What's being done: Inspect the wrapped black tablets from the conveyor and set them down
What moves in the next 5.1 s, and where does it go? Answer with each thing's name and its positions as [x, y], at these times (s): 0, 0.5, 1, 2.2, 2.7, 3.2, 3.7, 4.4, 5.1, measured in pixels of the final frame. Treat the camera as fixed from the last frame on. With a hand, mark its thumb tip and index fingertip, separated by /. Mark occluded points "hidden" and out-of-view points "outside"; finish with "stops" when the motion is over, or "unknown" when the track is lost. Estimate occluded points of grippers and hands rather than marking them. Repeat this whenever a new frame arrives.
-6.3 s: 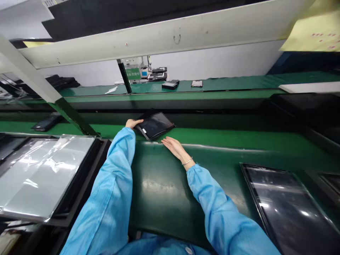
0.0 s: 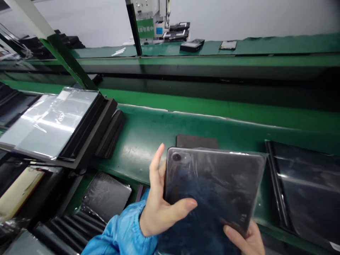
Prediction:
wrapped black tablet: [211, 202] [225, 202] [221, 204] [232, 209] [221, 208] [216, 212] [233, 217] [210, 210] [201, 192]
left hand: [191, 195]/[160, 147] [191, 201]/[175, 166] [191, 195]/[182, 165] [185, 186]/[165, 190] [178, 181]/[163, 182] [169, 179]/[160, 181] [187, 194]/[184, 187] [230, 238]/outside [146, 175]/[144, 151]

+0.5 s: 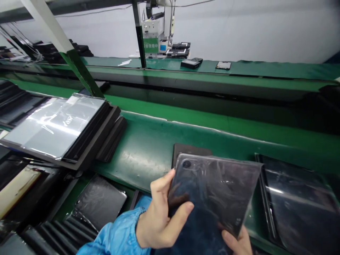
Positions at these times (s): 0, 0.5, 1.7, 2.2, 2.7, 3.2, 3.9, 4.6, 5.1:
wrapped black tablet: [212, 204] [209, 206] [219, 211] [210, 211] [206, 216] [220, 219] [200, 210] [194, 197] [189, 200]
left hand: [185, 205]/[172, 170] [185, 198]/[178, 170] [179, 189]/[162, 191] [174, 186]/[160, 186] [165, 184]/[158, 186] [181, 196]/[178, 190] [214, 231]/[216, 250] [145, 179]/[144, 156] [153, 180]/[162, 180]

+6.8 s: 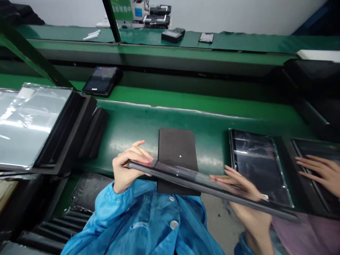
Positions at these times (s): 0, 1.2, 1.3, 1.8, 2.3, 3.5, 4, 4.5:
wrapped black tablet: [199, 186] [164, 172] [165, 182] [170, 177] [169, 175] [179, 161] [162, 175] [169, 175]
left hand: [152, 167]/[147, 165] [140, 136]/[143, 134] [139, 137]/[141, 133] [145, 139]/[144, 129] [143, 139]/[145, 131] [146, 140]/[150, 136] [133, 158]/[142, 150] [141, 161]/[147, 154]
right hand: [227, 189]/[226, 190] [187, 233]/[174, 249] [211, 224]/[211, 239] [214, 185]/[214, 148] [200, 183]/[211, 143] [201, 158]/[199, 127] unknown

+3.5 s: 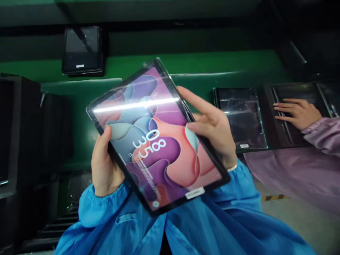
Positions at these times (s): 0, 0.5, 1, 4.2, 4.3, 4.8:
wrapped black tablet: [157, 138] [146, 156] [149, 155] [135, 145] [134, 145] [132, 147]
left hand: [109, 124]/[116, 117] [106, 149]/[115, 136] [114, 150]/[121, 140] [121, 173]/[127, 171] [120, 173]/[126, 171] [125, 174]/[125, 153]

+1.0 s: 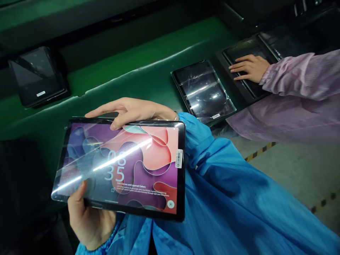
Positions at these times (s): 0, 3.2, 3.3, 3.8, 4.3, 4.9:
wrapped black tablet: [123, 166] [107, 161] [106, 161] [104, 165] [106, 165] [128, 143]
left hand: [81, 177]/[86, 164] [98, 197]/[102, 193] [97, 197]/[101, 193] [101, 196]/[98, 174] unknown

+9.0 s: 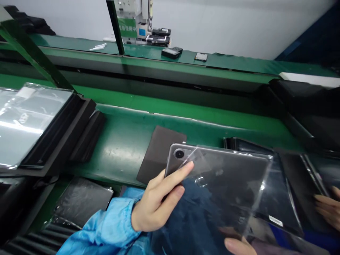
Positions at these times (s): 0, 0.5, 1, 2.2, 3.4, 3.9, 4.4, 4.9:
wrapped black tablet: [212, 202] [206, 197] [214, 191] [225, 201] [267, 197] [232, 185] [208, 176] [200, 172]
left hand: [179, 189]/[190, 164] [178, 193]/[192, 170] [177, 189]/[184, 172] unknown

